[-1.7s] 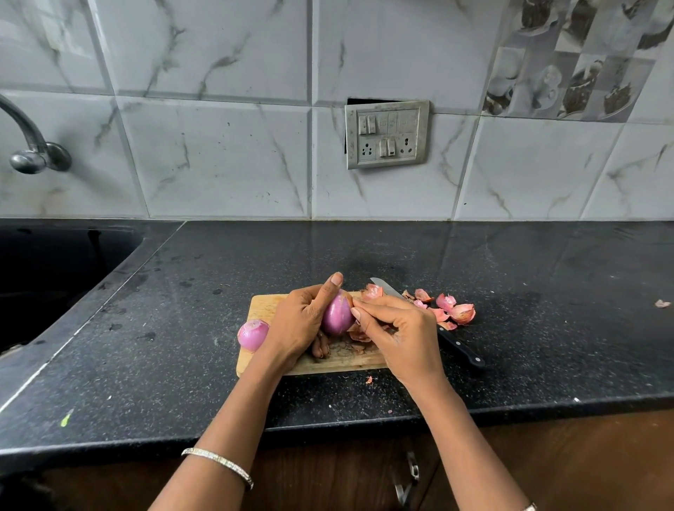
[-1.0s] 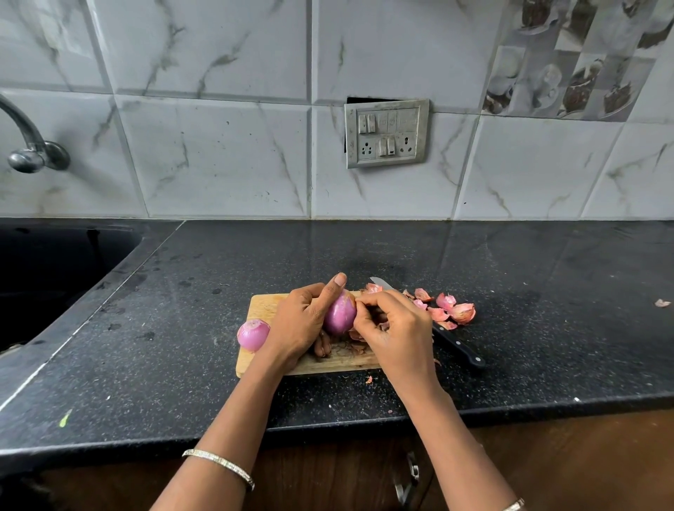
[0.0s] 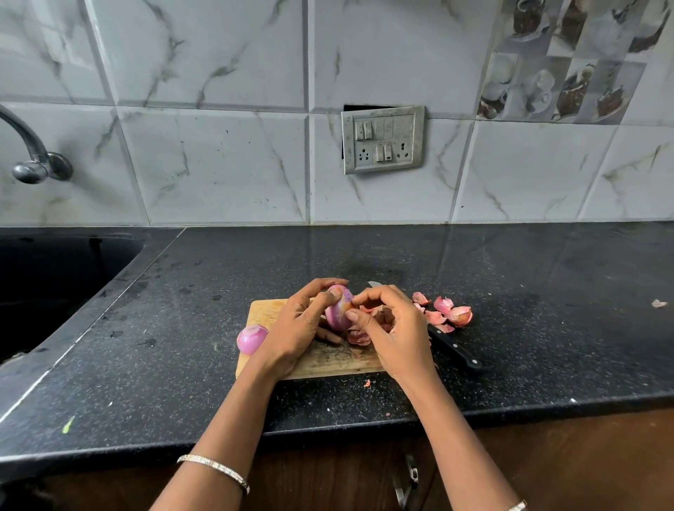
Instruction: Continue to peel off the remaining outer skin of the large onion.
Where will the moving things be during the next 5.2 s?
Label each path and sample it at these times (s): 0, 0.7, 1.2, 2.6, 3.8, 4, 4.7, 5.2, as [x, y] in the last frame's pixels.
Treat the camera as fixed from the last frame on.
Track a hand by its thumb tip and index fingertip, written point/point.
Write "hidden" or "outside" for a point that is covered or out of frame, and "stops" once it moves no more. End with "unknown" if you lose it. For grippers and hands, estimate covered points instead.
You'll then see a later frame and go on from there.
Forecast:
left hand: [337, 292]/[350, 285] [342, 297]/[354, 286] [344, 295]/[353, 283] [349, 313]/[339, 288] [339, 286]/[351, 305] [341, 287]/[351, 308] [346, 300]/[345, 283] [348, 305]/[342, 282]

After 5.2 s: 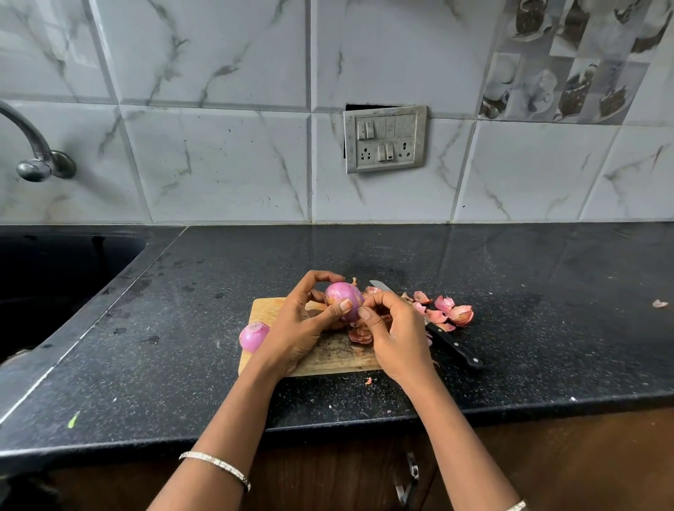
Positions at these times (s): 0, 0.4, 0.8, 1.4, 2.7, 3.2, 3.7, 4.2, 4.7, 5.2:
large purple onion: [343, 300] [341, 298] [344, 303] [345, 303] [341, 314] [341, 309] [345, 318] [345, 317] [341, 322] [341, 323]
left hand: [350, 304]/[344, 280] [342, 291]/[341, 278] [346, 294]/[345, 281] [345, 295]/[347, 283] [343, 286]/[350, 298] [335, 282]/[344, 295] [346, 289]/[359, 296] [342, 290]/[357, 297] [346, 287]/[349, 318] [347, 288]/[351, 318]
right hand: [360, 308]/[360, 312] [373, 306]/[367, 295] [359, 308]/[362, 302] [359, 310]/[361, 311] [352, 307]/[352, 297] [376, 306]/[370, 303] [353, 310]/[356, 302] [367, 302]/[360, 293] [378, 308]/[361, 299] [378, 307]/[359, 300]

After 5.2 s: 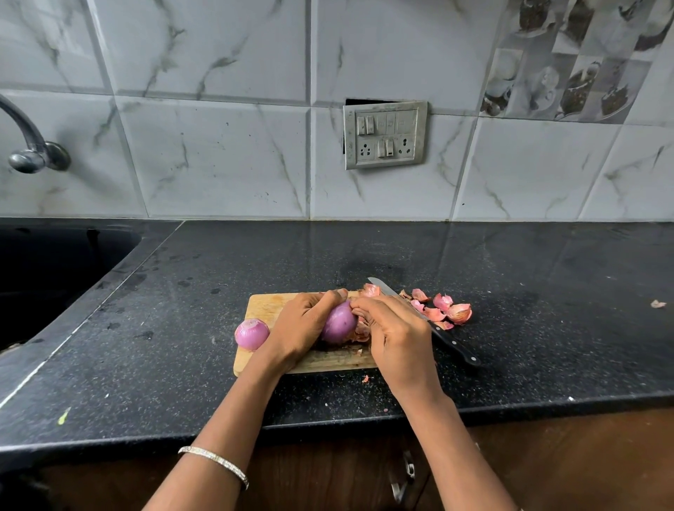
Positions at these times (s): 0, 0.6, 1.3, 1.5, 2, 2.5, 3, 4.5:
large purple onion: [338, 321] [338, 320] [336, 320] [336, 320] [338, 320] [338, 321] [337, 319] [329, 304]
left hand: [345, 285]/[348, 316] [341, 287]/[347, 313] [339, 285]/[341, 317] [339, 285]/[337, 320] [341, 287]/[341, 318] [340, 286]/[347, 315] [341, 284]/[346, 319] [309, 281]/[338, 281]
right hand: [376, 306]/[357, 298] [369, 306]/[357, 298] [359, 310]/[356, 302] [360, 303]/[360, 305] [360, 301]/[359, 299] [356, 303]/[352, 293] [353, 296]/[356, 302] [373, 299]/[371, 292]

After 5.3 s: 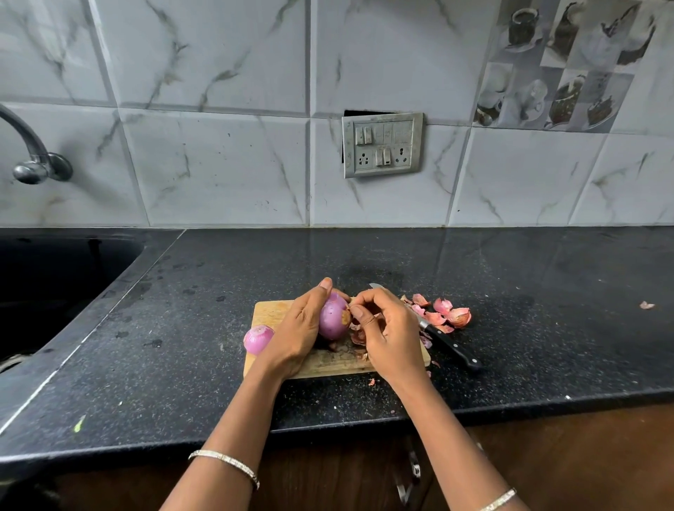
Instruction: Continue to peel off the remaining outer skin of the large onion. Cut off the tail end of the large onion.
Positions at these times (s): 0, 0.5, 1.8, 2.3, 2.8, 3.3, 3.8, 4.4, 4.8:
black-handled kitchen knife: [428, 329] [428, 329] [375, 335] [369, 328] [363, 322] [359, 317] [363, 318] [361, 312] [376, 316]
left hand: [331, 281]/[350, 308] [343, 301]/[340, 292] [336, 300]/[335, 296] [345, 313]/[337, 307] [342, 303]/[337, 302] [333, 288]/[334, 298] [354, 337]/[341, 297] [345, 308]/[342, 294] [335, 314]/[335, 299]
right hand: [355, 306]/[354, 310] [380, 296]/[381, 292] [376, 341]/[367, 303] [375, 333]/[367, 317] [368, 344]/[365, 295] [360, 353]/[363, 299] [366, 328]/[363, 291] [362, 325]/[359, 290] [379, 321]/[373, 299]

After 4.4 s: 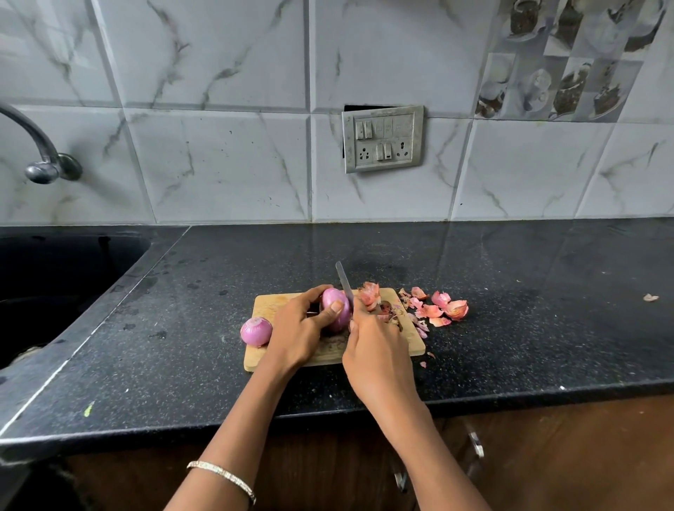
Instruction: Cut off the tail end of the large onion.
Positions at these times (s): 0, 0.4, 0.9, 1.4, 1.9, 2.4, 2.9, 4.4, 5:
black-handled kitchen knife: [352, 302] [367, 307] [354, 315] [350, 307] [352, 306] [360, 318] [366, 292] stops
left hand: [341, 300]/[339, 287] [332, 306]/[333, 291] [335, 302]/[337, 289] [337, 298]/[338, 286] [337, 296]/[338, 284] [330, 302]/[335, 287] [324, 309]/[333, 288] [321, 295]/[334, 285] [323, 295]/[334, 286]
right hand: [357, 317]/[355, 283] [373, 313]/[369, 291] [359, 325]/[354, 306] [352, 338]/[357, 290] [378, 337]/[363, 288] [367, 323]/[365, 295] [338, 295]/[351, 307] [346, 311]/[348, 311] [340, 310]/[344, 303]

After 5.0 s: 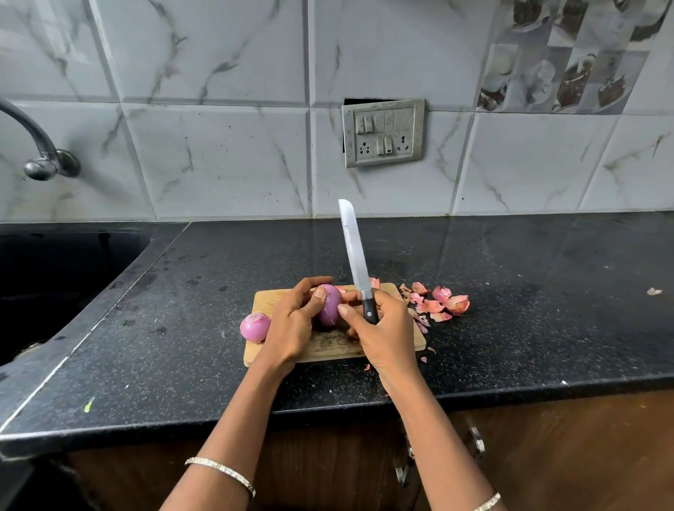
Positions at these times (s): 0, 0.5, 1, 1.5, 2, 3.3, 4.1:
black-handled kitchen knife: [364, 286] [371, 283] [380, 281] [369, 283] [361, 298] [351, 299] [339, 298]
left hand: [323, 290]/[334, 282] [311, 274]/[337, 289] [308, 272]/[336, 300] [327, 278]/[334, 296] [329, 282]/[326, 289] [346, 298]/[335, 293] [314, 276]/[317, 306]
right hand: [340, 306]/[344, 298] [348, 299]/[347, 298] [353, 302]/[351, 299] [346, 297]/[346, 296] [367, 304]/[362, 285] [366, 324]/[362, 308] [356, 331]/[351, 283]

